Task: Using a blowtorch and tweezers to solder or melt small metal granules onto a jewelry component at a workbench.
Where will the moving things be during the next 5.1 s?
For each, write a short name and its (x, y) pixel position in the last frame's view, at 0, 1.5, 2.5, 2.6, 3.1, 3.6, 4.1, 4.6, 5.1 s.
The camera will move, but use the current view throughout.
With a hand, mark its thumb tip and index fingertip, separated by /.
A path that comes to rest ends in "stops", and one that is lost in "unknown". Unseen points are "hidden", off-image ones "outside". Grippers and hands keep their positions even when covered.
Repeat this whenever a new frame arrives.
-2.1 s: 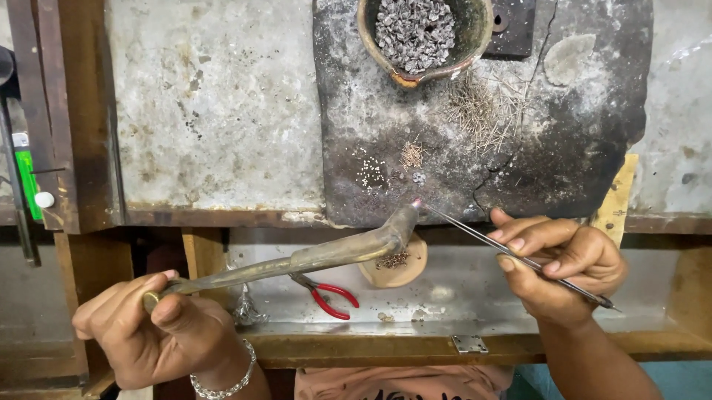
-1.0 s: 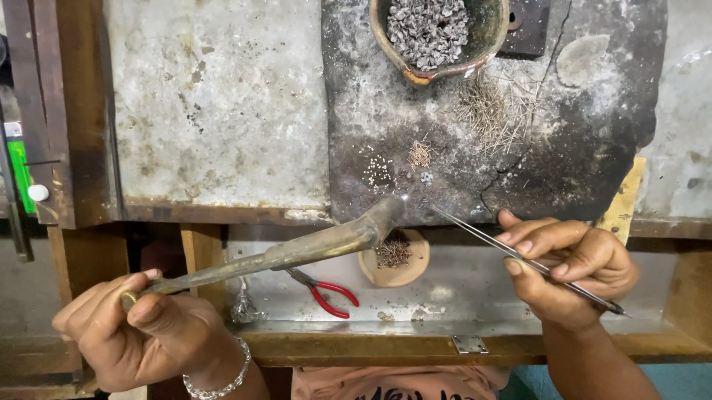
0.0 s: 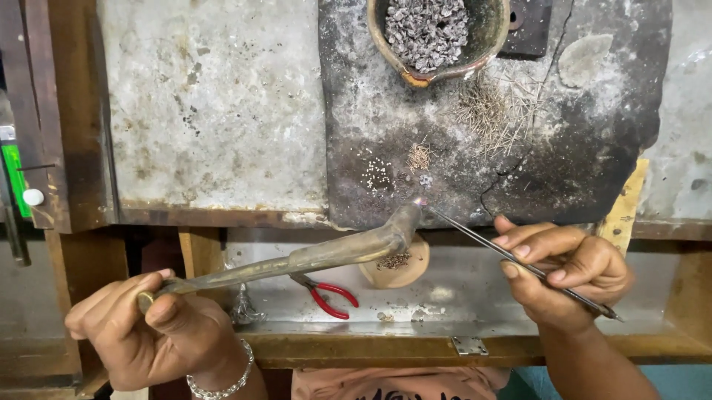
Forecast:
brass blowtorch: (290, 263) (294, 264) (273, 260) (271, 261) (266, 260) stops
long metal tweezers: (525, 266) (523, 265) (523, 265) (525, 266) (526, 265) (526, 270) (535, 264) (594, 231) (543, 252)
left hand: (156, 298)/(160, 281) (160, 300)/(164, 281) (133, 301)/(143, 283) (129, 305)/(141, 291) (124, 302)/(138, 287) (127, 307)/(140, 289) (121, 308)/(135, 290) (118, 311)/(128, 289) (123, 304)/(129, 286)
right hand: (510, 276)/(554, 284) (511, 275)/(552, 284) (510, 274)/(553, 284) (511, 273)/(554, 285) (513, 273)/(557, 283) (514, 277)/(556, 288) (523, 276)/(567, 276) (583, 232)/(634, 238) (517, 261)/(552, 276)

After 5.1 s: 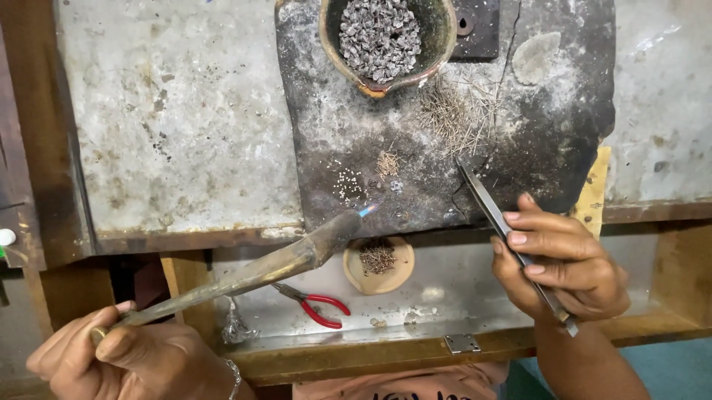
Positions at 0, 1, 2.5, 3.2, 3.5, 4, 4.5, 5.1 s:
brass blowtorch: (240, 279) (237, 278) (244, 279) (269, 279) (277, 283) (280, 288) (280, 294) (275, 292)
long metal tweezers: (516, 246) (496, 246) (541, 236) (516, 241) stops
thin metal wire pin: hidden hidden (431, 192) (412, 201) stops
left hand: (97, 337)/(105, 317) (94, 336)/(103, 320) (101, 337)/(114, 319) (137, 319)/(143, 303) (136, 326)/(144, 304) (135, 326)/(144, 305) (133, 330)/(140, 310) (132, 330)/(132, 310)
right hand: (493, 256)/(525, 268) (476, 256)/(498, 278) (524, 236)/(582, 234) (501, 242)/(556, 243) (501, 240)/(554, 241) stops

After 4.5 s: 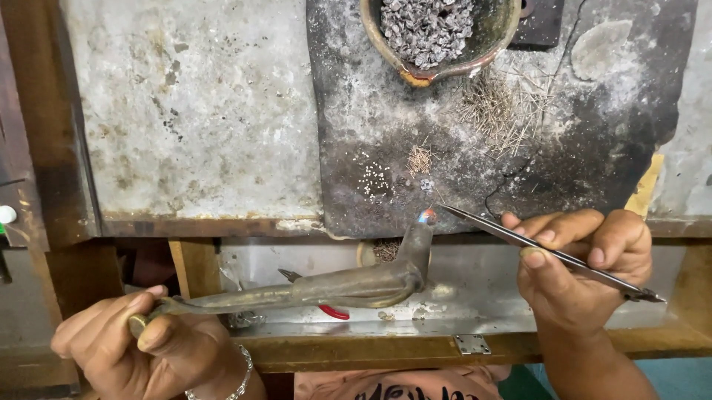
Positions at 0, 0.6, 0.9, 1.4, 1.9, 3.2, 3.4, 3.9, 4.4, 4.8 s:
brass blowtorch: (294, 293) (289, 291) (293, 291) (295, 290) (297, 288) (266, 280) (267, 278) (273, 275) (281, 276) (282, 278)
long metal tweezers: (551, 252) (551, 251) (553, 251) (551, 251) (550, 252) (554, 252) (562, 263) (552, 254) (560, 248) (575, 243)
left hand: (140, 329)/(147, 302) (139, 329)/(139, 303) (141, 323)/(145, 301) (140, 323)/(150, 297) (149, 321)/(154, 297) (115, 330)/(131, 303) (121, 328)/(134, 301) (130, 323)/(141, 297) (136, 321)/(144, 294) (135, 321)/(148, 295)
right hand: (532, 253)/(593, 257) (530, 254)/(593, 254) (532, 251)/(592, 252) (530, 254)/(592, 254) (530, 254)/(591, 254) (532, 253)/(594, 255) (545, 255)/(602, 259) (543, 257)/(598, 244) (540, 248)/(598, 230) (540, 237)/(606, 214)

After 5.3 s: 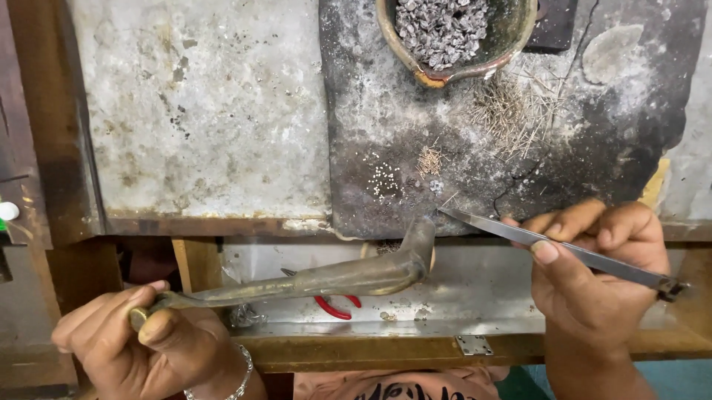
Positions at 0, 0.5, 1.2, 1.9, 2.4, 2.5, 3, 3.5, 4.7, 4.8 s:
brass blowtorch: (296, 284) (306, 286) (309, 285) (293, 291) (282, 290) (279, 291) (283, 293) (307, 290) (313, 281) (313, 281)
long metal tweezers: (560, 249) (555, 254) (554, 255) (558, 265) (556, 272) (555, 271) (567, 264) (562, 256) stops
left hand: (146, 319)/(154, 293) (159, 320)/(161, 294) (163, 319)/(162, 295) (147, 329)/(147, 302) (134, 331)/(138, 304) (135, 332)/(135, 303) (138, 328)/(138, 298) (158, 317)/(166, 291) (172, 313)/(168, 289) (172, 309)/(169, 290)
right hand: (543, 246)/(603, 241) (534, 254)/(597, 248) (532, 255)/(594, 249) (540, 265)/(603, 271) (537, 270)/(598, 280) (534, 268)/(598, 282) (547, 263)/(605, 267) (544, 256)/(603, 257) stops

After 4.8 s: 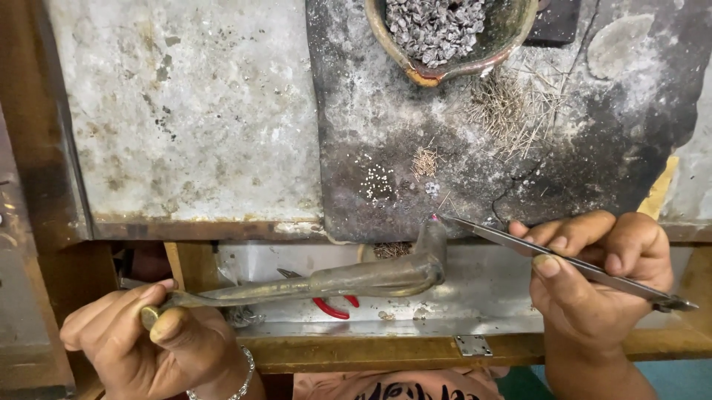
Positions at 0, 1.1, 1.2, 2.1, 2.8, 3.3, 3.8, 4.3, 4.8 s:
brass blowtorch: (307, 286) (273, 284) (271, 283) (264, 279) (258, 271) (270, 275) (272, 272) (286, 275) (298, 279)
long metal tweezers: (566, 261) (565, 262) (564, 267) (553, 276) (523, 332) (547, 273) (537, 270) (542, 286) (545, 290)
tiny metal jewelry component: hidden hidden hidden hidden hidden hidden (432, 193) (427, 219) (428, 219)
left hand: (160, 318)/(160, 295) (120, 328)/(133, 303) (123, 324)/(134, 302) (112, 332)/(123, 304) (107, 341)/(118, 312) (119, 336)/(127, 304) (124, 330)/(132, 302) (140, 324)/(142, 296) (152, 319)/(151, 299)
right hand: (546, 257)/(605, 260) (544, 260)/(606, 261) (542, 266)/(604, 268) (533, 284)/(598, 282) (487, 337)/(534, 335) (524, 277)/(587, 286) (516, 276)/(575, 287) (521, 286)/(578, 295) (522, 291)/(577, 295)

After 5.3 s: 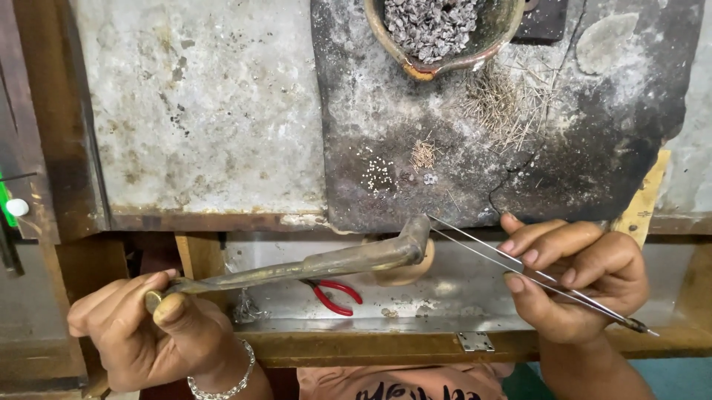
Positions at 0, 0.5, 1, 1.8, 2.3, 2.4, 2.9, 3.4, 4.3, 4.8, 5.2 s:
brass blowtorch: (303, 268) (252, 264) (253, 263) (257, 259) (269, 239) (277, 237) (287, 246) (295, 266) (292, 269) (299, 266) (304, 266)
long metal tweezers: (540, 278) (553, 259) (521, 265) (518, 268) (548, 320) (536, 326) (550, 263) (549, 264) (535, 271) stops
left hand: (166, 302)/(164, 284) (101, 322)/(115, 304) (105, 323)/(124, 300) (112, 319)/(125, 299) (141, 297)/(138, 286) (151, 298)/(146, 283) (164, 297)/(157, 282) (159, 311)/(155, 289) (152, 313)/(150, 289) (162, 305)/(160, 289) (167, 303)/(165, 288)
right hand: (517, 278)/(572, 281) (529, 257)/(590, 264) (492, 262)/(557, 278) (486, 262)/(554, 278) (516, 310)/(603, 339) (515, 345)/(586, 356) (528, 269)/(584, 276) (532, 270)/(585, 277) (520, 276)/(572, 285) stops

